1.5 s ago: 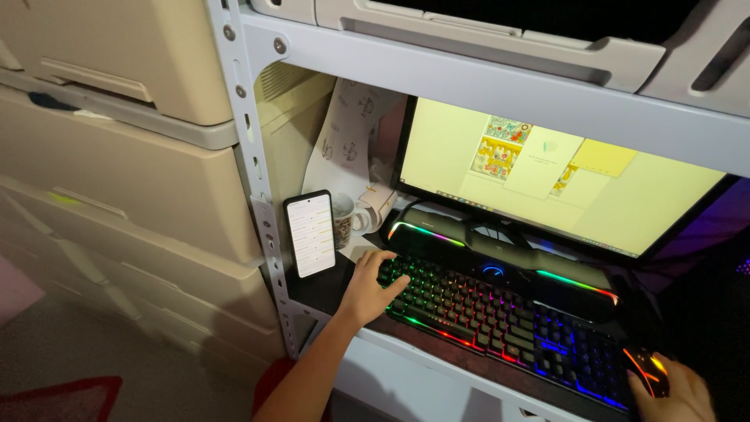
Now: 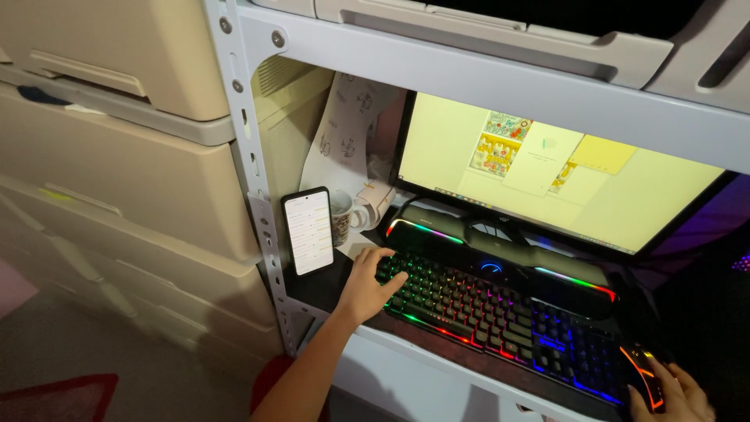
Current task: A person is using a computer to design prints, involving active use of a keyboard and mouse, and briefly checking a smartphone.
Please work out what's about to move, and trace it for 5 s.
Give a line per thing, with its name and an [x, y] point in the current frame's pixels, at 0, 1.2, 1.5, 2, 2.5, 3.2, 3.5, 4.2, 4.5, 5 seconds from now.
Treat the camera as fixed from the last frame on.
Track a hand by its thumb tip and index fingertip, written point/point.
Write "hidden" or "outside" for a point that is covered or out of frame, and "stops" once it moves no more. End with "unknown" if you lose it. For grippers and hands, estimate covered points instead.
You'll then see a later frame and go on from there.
left hand: [404, 274]/[395, 255] [401, 275]/[393, 256] [401, 279]/[393, 258] [402, 278]/[394, 257] [419, 298]/[411, 272] [417, 301]/[410, 278] [417, 300]/[409, 278] [407, 292]/[411, 277] [392, 287]/[411, 276] [396, 290]/[413, 277]
right hand: [629, 388]/[656, 354] [629, 369]/[650, 347] [599, 381]/[612, 360] [569, 375]/[602, 354] [460, 351]/[466, 329] [487, 325]/[520, 304] [490, 322]/[515, 310] [496, 348]/[498, 331] [511, 342]/[506, 331] [504, 340]/[500, 329]

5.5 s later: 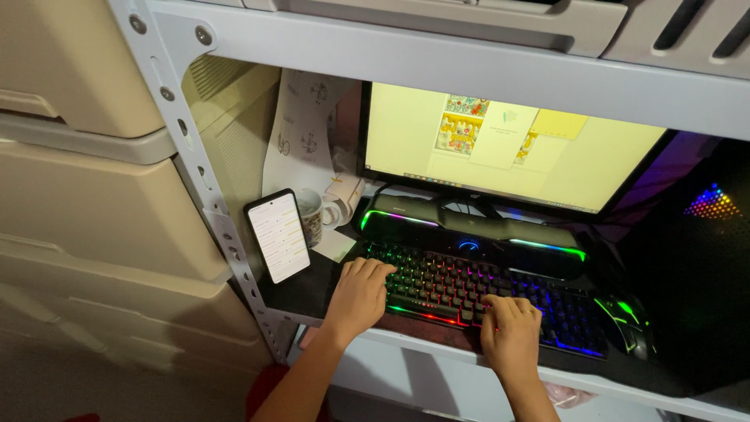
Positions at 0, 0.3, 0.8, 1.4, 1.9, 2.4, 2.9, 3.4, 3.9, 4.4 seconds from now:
left hand: [381, 285]/[394, 271] [380, 284]/[394, 270] [400, 286]/[397, 283] [407, 295]/[400, 287] [410, 296]/[401, 274] [409, 298]/[399, 282] stops
right hand: [489, 312]/[483, 303] [491, 314]/[484, 305] [487, 310]/[483, 301] [472, 299]/[492, 283] [475, 304]/[489, 293] [477, 305]/[488, 296] [481, 316]/[483, 311] [499, 319]/[501, 313] [555, 341]/[566, 326] [552, 338]/[569, 322]

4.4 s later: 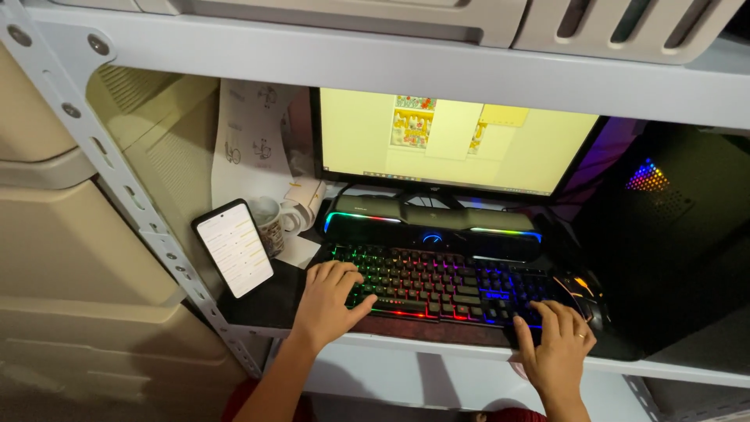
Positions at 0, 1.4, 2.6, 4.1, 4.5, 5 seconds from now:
left hand: [373, 297]/[361, 282] [372, 298]/[361, 285] [414, 318]/[413, 306] [366, 295]/[348, 275] stops
right hand: [515, 320]/[530, 304] [538, 309]/[536, 307] [543, 313]/[539, 303] [545, 311]/[552, 307] [538, 311]/[546, 305] [556, 297]/[563, 286]

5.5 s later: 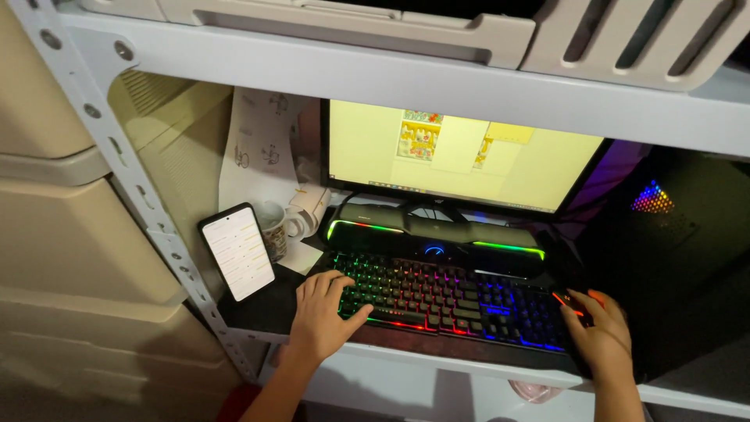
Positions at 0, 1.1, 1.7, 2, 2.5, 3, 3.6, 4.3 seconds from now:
right hand: [565, 308]/[571, 291] [565, 309]/[574, 289] [563, 312]/[573, 289] [564, 311]/[569, 289] [564, 312]/[570, 290] [564, 312]/[574, 289] [446, 336]/[456, 309] [407, 331]/[413, 301]

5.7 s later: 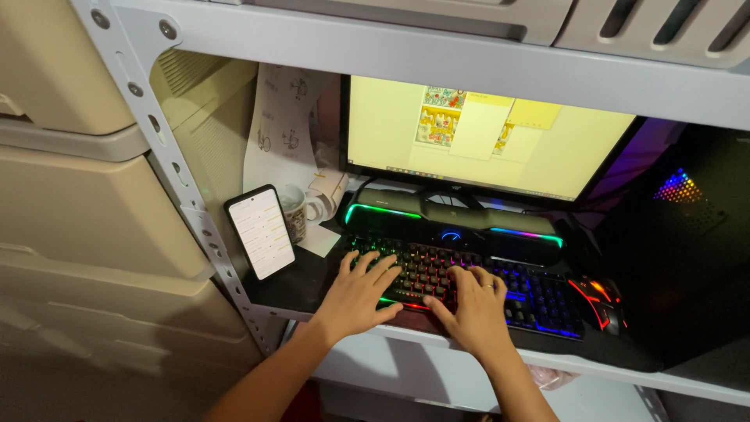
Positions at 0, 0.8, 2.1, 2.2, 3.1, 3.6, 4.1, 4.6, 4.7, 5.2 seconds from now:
left hand: [401, 305]/[397, 269] [404, 310]/[409, 271] [392, 284]/[376, 261] [391, 282]/[379, 264] [405, 300]/[388, 279] [405, 295]/[381, 270] [399, 291]/[380, 268] [399, 288]/[383, 261] stops
right hand: [426, 301]/[449, 273] [410, 294]/[425, 277] [428, 312]/[429, 296] [421, 311]/[422, 301] [417, 294]/[429, 270] [459, 301]/[470, 284] [466, 301]/[478, 287] [458, 288]/[475, 273] [460, 291]/[475, 275] [466, 298]/[475, 289]

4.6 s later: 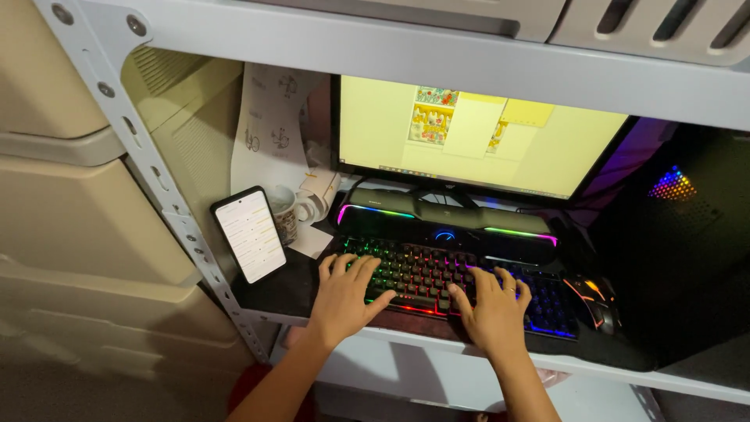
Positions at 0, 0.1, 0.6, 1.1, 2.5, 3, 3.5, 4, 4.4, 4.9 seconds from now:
left hand: [392, 291]/[376, 263] [392, 290]/[378, 261] [391, 291]/[375, 264] [392, 292]/[374, 264] [389, 290]/[375, 269] [389, 289]/[374, 270] [387, 289]/[374, 270] [385, 286]/[373, 269] [363, 275]/[369, 263] [356, 271]/[358, 256]
right hand: [452, 289]/[470, 274] [454, 292]/[469, 276] [461, 299]/[470, 290] [462, 300]/[472, 288] [578, 303]/[588, 279] [584, 302]/[593, 280] [569, 323]/[567, 314] [545, 308]/[541, 297] [426, 310]/[421, 299] [419, 309]/[423, 289]

